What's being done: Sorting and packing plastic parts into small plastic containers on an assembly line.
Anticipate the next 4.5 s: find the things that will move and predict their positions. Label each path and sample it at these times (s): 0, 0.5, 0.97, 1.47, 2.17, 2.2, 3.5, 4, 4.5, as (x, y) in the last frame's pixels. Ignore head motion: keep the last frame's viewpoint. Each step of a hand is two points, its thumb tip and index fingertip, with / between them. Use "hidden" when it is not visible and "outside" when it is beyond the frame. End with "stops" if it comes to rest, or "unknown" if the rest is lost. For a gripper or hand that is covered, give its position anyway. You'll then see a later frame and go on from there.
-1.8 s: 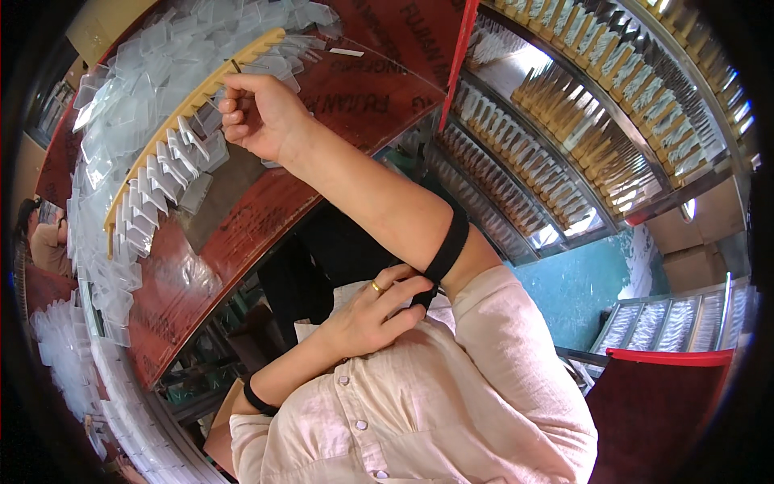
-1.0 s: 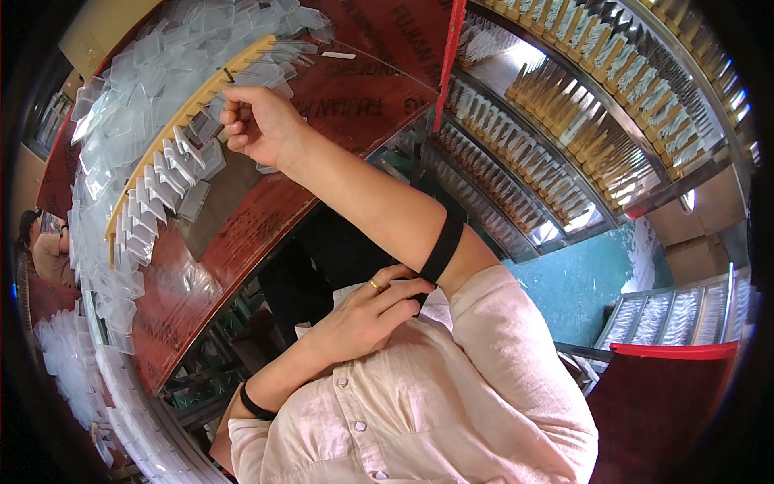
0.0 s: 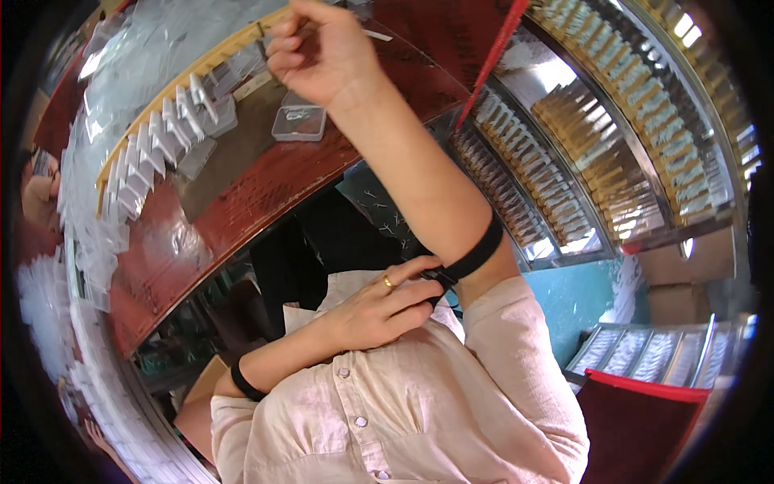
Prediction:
left hand: (420, 310)/(423, 306) (425, 320)/(425, 316) (410, 315)/(420, 309) (424, 302)/(432, 295) (433, 273)/(447, 244) (434, 269)/(449, 235) (429, 288)/(417, 228) (424, 289)/(426, 243) (416, 295)/(418, 256)
right hand: outside/(299, 19) (275, 6)/(277, 22) (269, 22)/(277, 36) (256, 67)/(267, 82) (251, 96)/(261, 111) (254, 93)/(264, 109) (292, 43)/(298, 64) (290, 62)/(299, 79) (284, 87)/(298, 88)

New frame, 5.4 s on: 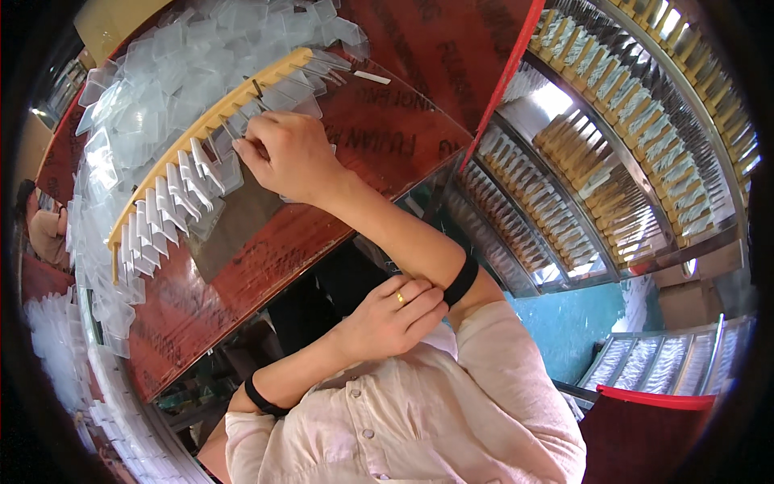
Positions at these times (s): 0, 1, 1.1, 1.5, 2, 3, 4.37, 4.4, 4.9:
left hand: (427, 321)/(439, 305) (428, 333)/(441, 317) (430, 337)/(445, 322) (435, 307)/(466, 266) (175, 190)/(191, 172) (230, 132)/(244, 136) (233, 119)/(247, 123) (235, 119)/(249, 123) (274, 122)/(287, 130)
right hand: (239, 145)/(259, 147) (255, 117)/(263, 137) (254, 122)/(262, 141) (245, 122)/(256, 138) (336, 240)/(336, 239) (304, 414)/(295, 415) (314, 403)/(307, 403) (315, 403)/(307, 403) (305, 401)/(285, 405)

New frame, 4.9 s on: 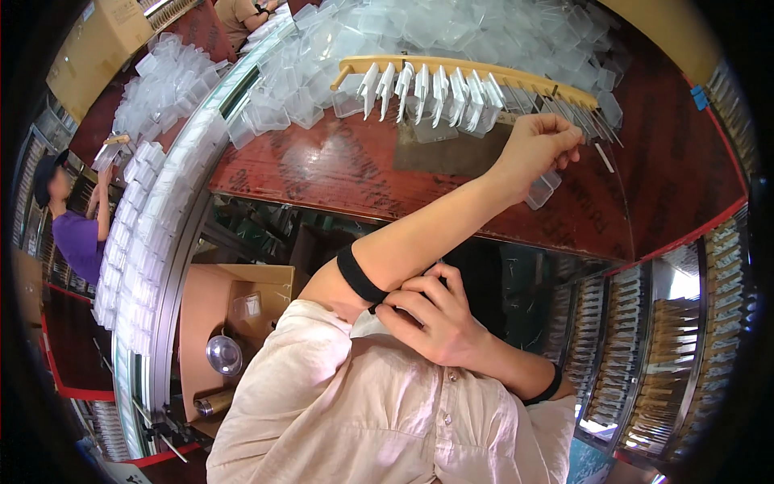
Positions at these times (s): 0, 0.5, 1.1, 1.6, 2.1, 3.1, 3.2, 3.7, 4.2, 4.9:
clear hinged plastic box: (543, 188) (543, 188) (543, 188) (543, 188) (543, 188) (456, 184) (452, 192) (484, 182) (454, 180) (460, 194)
stack of white floss picks: hidden hidden hidden hidden (491, 108) (496, 110) (498, 117) (495, 152) (454, 197) hidden
stack of white floss picks: hidden hidden hidden hidden hidden hidden (487, 81) (487, 81) (487, 81) (475, 162)
left hand: (578, 132)/(579, 144) (606, 216)/(602, 209) (521, 111)/(547, 140) (432, 220)/(435, 213) (437, 273)/(439, 262) (449, 234)/(451, 206) (441, 243)/(452, 215) (489, 212)/(475, 162) (445, 231)/(443, 166) (455, 252)/(445, 176)
right hand: (397, 322)/(385, 310) (400, 305)/(394, 284) (409, 285)/(409, 271) (491, 199)/(464, 200) (608, 164)/(605, 162) (496, 136)/(511, 112) (497, 138)/(507, 114) (498, 184)/(500, 157) (501, 159)/(510, 128) (484, 220)/(492, 185)

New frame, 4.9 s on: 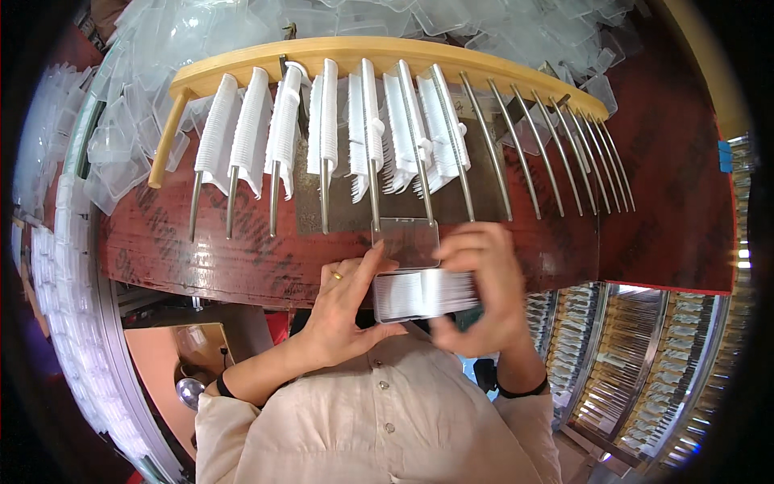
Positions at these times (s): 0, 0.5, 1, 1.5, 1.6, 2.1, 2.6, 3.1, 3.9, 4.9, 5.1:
clear hinged plastic box: (406, 278) (395, 293) (413, 274) (342, 271) (216, 319) (65, 199) hidden hidden hidden hidden hidden
clear hinged plastic box: (528, 129) (528, 129) (528, 129) hidden hidden hidden (464, 217) (396, 245) (421, 298) (385, 272) (373, 262)
stack of white floss picks: (438, 292) (395, 301) hidden hidden hidden hidden hidden hidden hidden hidden hidden
stack of white floss picks: (445, 139) (445, 139) (445, 139) (445, 139) (445, 139) (445, 139) (445, 139) (445, 156) (418, 298) (388, 289) (376, 280)
tangled bunch of white floss picks: hidden hidden hidden hidden hidden hidden hidden hidden (436, 103) (510, 271) (517, 271)
left hand: (402, 333)/(381, 242) (386, 319)/(352, 284) (391, 303)/(409, 268) (332, 310)/(311, 283) (228, 336)/(198, 322) (68, 192)/(58, 175) (383, 299)/(364, 207) (388, 293)/(401, 265) (417, 321)/(379, 217) (381, 322)/(375, 254) (375, 315)/(354, 237)
right hand: (440, 312)/(454, 269) (419, 276)/(416, 263) (419, 309)/(414, 294) (535, 182)/(543, 160) (523, 153)/(550, 125) (547, 180)/(551, 161) (465, 224)/(483, 174) (425, 199)/(459, 134) (428, 344)/(443, 217) (461, 273)/(472, 225) (485, 262)/(486, 236)

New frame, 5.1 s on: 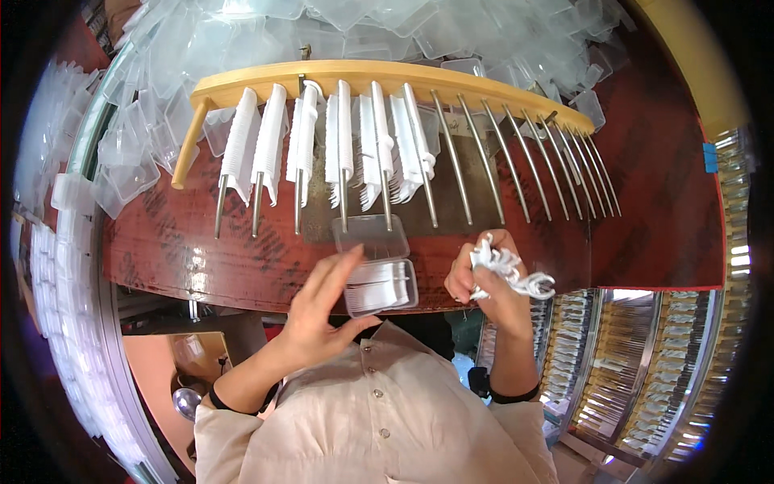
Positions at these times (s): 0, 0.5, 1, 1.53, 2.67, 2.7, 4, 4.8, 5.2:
clear hinged plastic box: (376, 269) (291, 236) stops
clear hinged plastic box: hidden hidden (444, 180) (461, 224) (436, 289) (435, 289) (396, 273) (379, 269) (381, 265)
stack of white floss picks: (379, 286) (289, 254) stops
tangled bunch of white floss picks: (508, 271) (530, 255) (548, 272) (555, 289) (453, 312) (453, 312) (403, 299) (404, 273) (404, 269)
left hand: (377, 321)/(358, 246) (435, 264)/(453, 202) (432, 200)/(423, 196) (449, 268)/(436, 273) (430, 332)/(416, 246) (431, 334)/(413, 249) (398, 324)/(408, 280) (382, 335)/(374, 286) (374, 313)/(392, 255)
right hand: (479, 266)/(479, 244) (506, 242)/(497, 235) (531, 259)/(512, 258) (538, 267)/(518, 261) (419, 331)/(442, 282) (419, 337)/(441, 283) (429, 321)/(428, 302) (388, 293)/(427, 234) (394, 297)/(425, 250)

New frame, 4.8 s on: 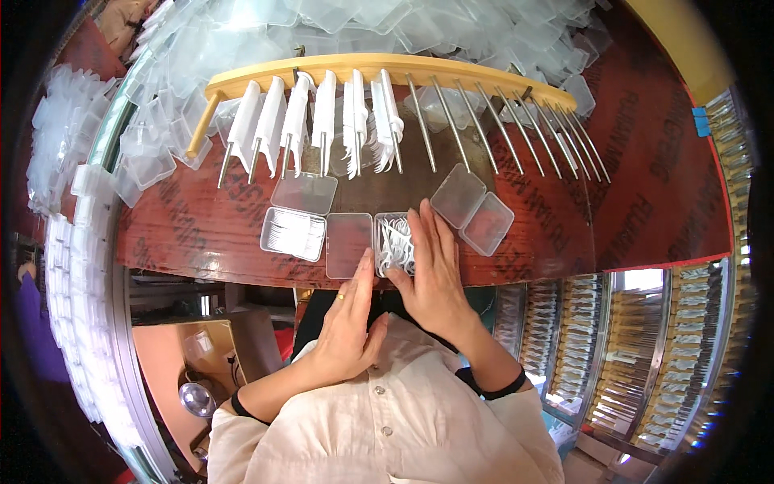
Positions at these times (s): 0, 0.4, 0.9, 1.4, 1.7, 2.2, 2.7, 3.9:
clear hinged plastic box: (373, 246) (375, 243) (403, 278) (397, 268) (393, 267) (385, 259) (384, 267) (387, 278)
tangled bunch of white floss picks: (394, 246) (394, 244) (407, 259) (392, 248) (389, 248) (384, 241) (383, 247) (384, 260)
stack of white floss picks: (386, 126) (386, 126) (386, 126) (386, 126) (386, 126) (393, 129) (402, 149) (437, 240)
left hand: (377, 314)/(365, 258) (370, 291)/(383, 229) (386, 279)/(404, 222) (390, 279)/(379, 239) (386, 284)/(388, 259) (376, 275)/(367, 226) (373, 281)/(366, 233) (376, 292)/(357, 207)
right hand: (383, 272)/(418, 211) (390, 277)/(418, 229) (437, 264)/(418, 238) (411, 276)/(416, 215) (396, 200)/(425, 134) (389, 172)/(415, 114) (418, 184)/(423, 127) (432, 274)/(444, 220)

